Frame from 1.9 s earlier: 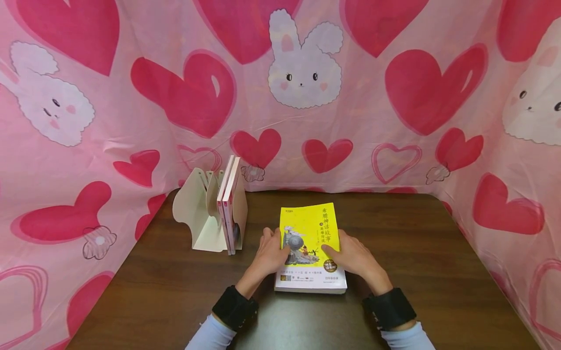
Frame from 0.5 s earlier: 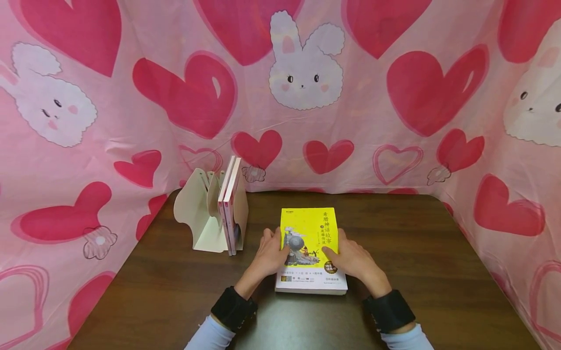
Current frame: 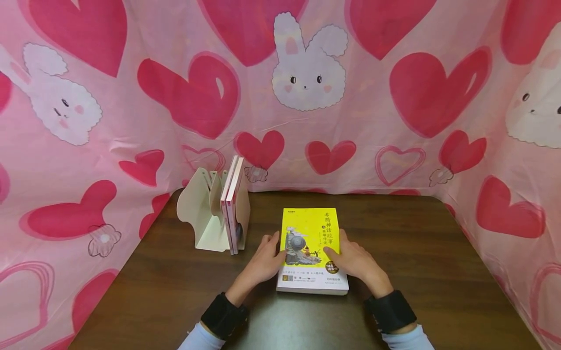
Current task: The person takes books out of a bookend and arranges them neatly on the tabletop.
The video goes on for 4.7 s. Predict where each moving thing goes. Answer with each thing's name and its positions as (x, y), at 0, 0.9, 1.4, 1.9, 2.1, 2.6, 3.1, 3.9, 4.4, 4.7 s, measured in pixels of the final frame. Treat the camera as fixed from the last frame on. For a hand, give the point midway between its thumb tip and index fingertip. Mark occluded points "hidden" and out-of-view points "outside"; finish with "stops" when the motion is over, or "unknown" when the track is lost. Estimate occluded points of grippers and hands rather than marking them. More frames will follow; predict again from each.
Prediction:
left hand: (282, 243) (244, 255) (223, 232) (227, 226) (227, 225) (224, 230) (224, 224) stops

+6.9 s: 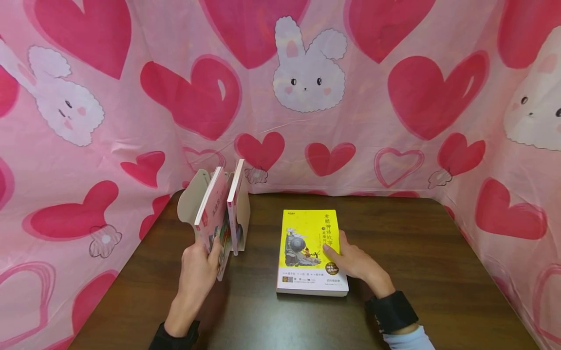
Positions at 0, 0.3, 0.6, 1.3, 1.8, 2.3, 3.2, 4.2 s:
pink book with a crab and train cover: (215, 221) (213, 224) (212, 226) (210, 232) (209, 236) (209, 241) (209, 248) (220, 252)
left hand: (214, 237) (212, 238) (211, 242) (209, 250) (208, 255) (206, 261) (205, 270) (215, 274)

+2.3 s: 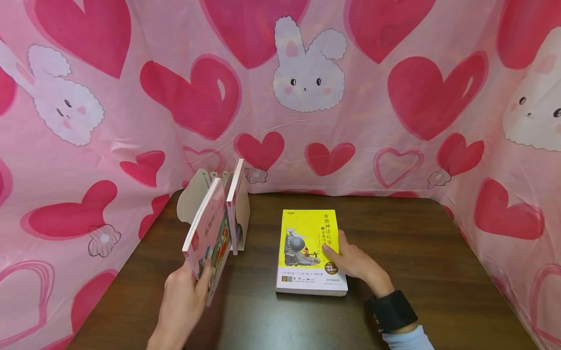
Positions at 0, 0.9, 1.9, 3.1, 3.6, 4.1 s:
pink book with a crab and train cover: (209, 240) (208, 248) (220, 252) (238, 243) (241, 239) (246, 236)
left hand: (206, 260) (204, 270) (215, 274) (230, 261) (233, 259) (236, 255)
right hand: (329, 243) (329, 243) (330, 243) (334, 239) (338, 232) (335, 230)

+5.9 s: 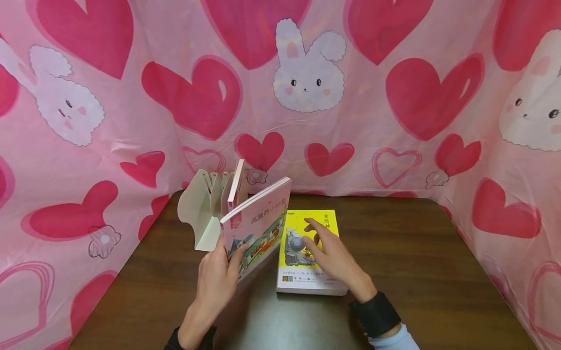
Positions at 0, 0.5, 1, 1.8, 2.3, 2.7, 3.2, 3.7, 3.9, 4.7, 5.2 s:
pink book with a crab and train cover: (258, 231) (265, 232) (274, 235) (278, 235) (279, 234) (282, 234) (285, 232) (288, 233) (290, 233) (298, 235) (301, 236)
left hand: (243, 242) (251, 242) (259, 241) (254, 235) (254, 237) (253, 234) (253, 229) (255, 228) (257, 229) (269, 230) (273, 230)
right hand: (304, 233) (301, 231) (303, 227) (306, 227) (308, 226) (310, 224) (312, 224) (310, 227) (313, 227) (321, 229) (324, 230)

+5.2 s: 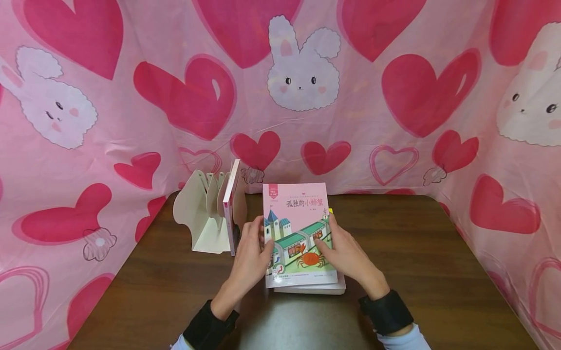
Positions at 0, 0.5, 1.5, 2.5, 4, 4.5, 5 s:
pink book with a crab and train cover: (298, 235) (303, 237) (308, 241) (310, 245) stops
left hand: (269, 230) (274, 230) (280, 234) (283, 238) (282, 239) (281, 243) (265, 252)
right hand: (321, 229) (324, 231) (328, 237) (329, 241) stops

